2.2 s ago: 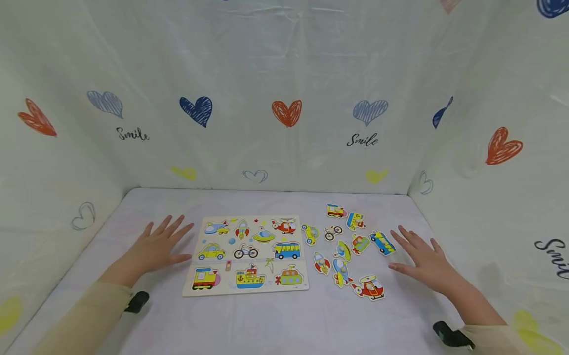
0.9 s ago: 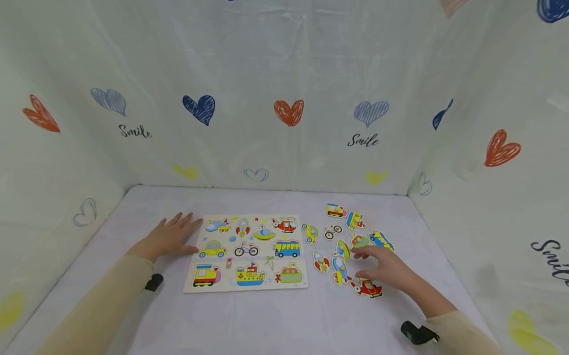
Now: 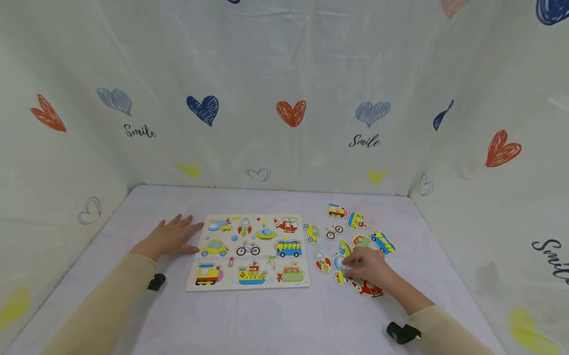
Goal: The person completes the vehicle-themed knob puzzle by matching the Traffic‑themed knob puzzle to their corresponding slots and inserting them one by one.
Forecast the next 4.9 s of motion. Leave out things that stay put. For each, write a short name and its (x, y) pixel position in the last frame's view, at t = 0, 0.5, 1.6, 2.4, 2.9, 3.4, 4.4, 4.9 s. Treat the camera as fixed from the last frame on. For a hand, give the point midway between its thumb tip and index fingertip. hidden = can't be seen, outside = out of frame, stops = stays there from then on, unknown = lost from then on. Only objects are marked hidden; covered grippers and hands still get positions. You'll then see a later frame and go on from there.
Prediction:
blue and yellow airplane puzzle piece: (340, 269) (340, 270) (340, 269) (331, 261) (308, 250) (285, 242) (245, 237) (234, 232)
right hand: (341, 272) (341, 272) (342, 273) (332, 261) (306, 249) (283, 241) (243, 236) (231, 231)

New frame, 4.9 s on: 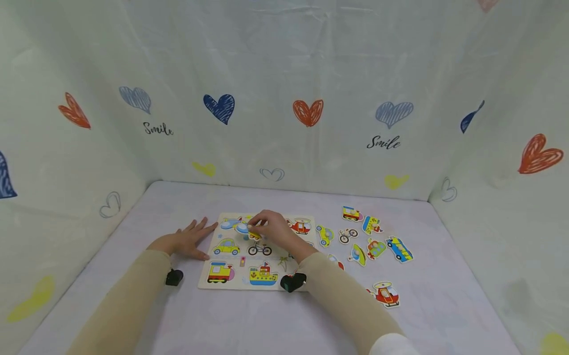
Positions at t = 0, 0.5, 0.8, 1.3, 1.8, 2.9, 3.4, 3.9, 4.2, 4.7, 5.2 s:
blue and yellow airplane puzzle piece: (246, 232) (237, 227) (235, 225) stops
right hand: (244, 230) (234, 224) (230, 222) (227, 221) (227, 220) (226, 221) (226, 221) (227, 221) (230, 217) (240, 216) (255, 218)

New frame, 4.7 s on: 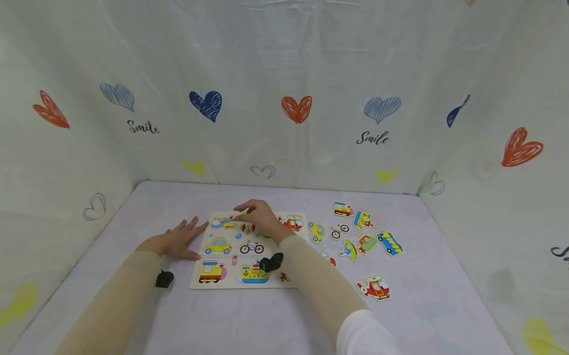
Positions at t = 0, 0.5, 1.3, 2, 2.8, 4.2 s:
right hand: (230, 216) (246, 217) (281, 228) (317, 237) (325, 256) (324, 262)

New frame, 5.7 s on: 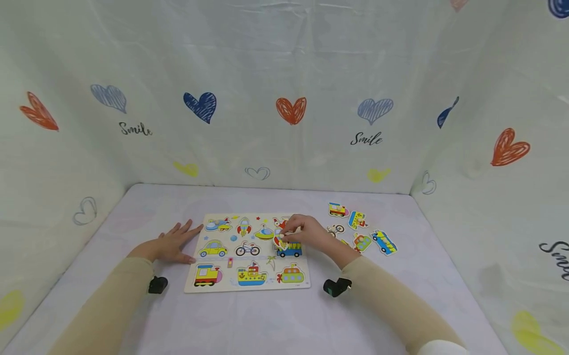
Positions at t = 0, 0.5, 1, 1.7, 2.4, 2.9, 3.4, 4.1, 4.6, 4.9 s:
rocket puzzle piece: (281, 242) (263, 235) (250, 233) (243, 229) stops
right hand: (277, 239) (260, 233) (247, 230) (241, 228) stops

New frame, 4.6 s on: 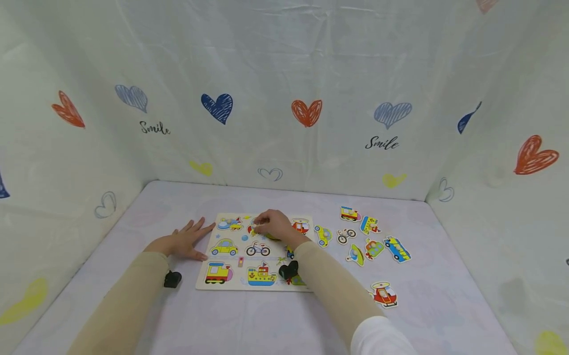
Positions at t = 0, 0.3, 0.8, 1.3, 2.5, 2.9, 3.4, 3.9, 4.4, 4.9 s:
right hand: (250, 228) (251, 226) (259, 220) (274, 227) (327, 244) (341, 249) (353, 248) (354, 254) stops

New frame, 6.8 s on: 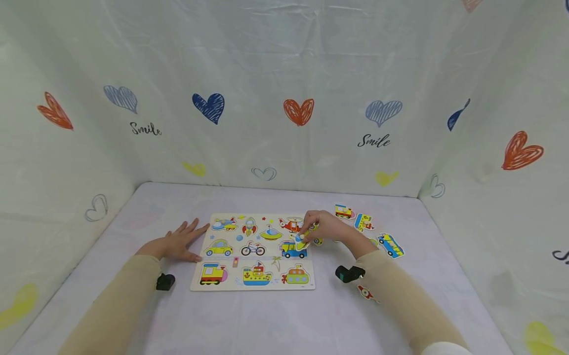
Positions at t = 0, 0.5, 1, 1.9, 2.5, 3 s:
yellow and blue UFO puzzle piece: (300, 243) (285, 241) (276, 237) (270, 234) stops
right hand: (297, 240) (281, 240) (273, 237) (268, 233) stops

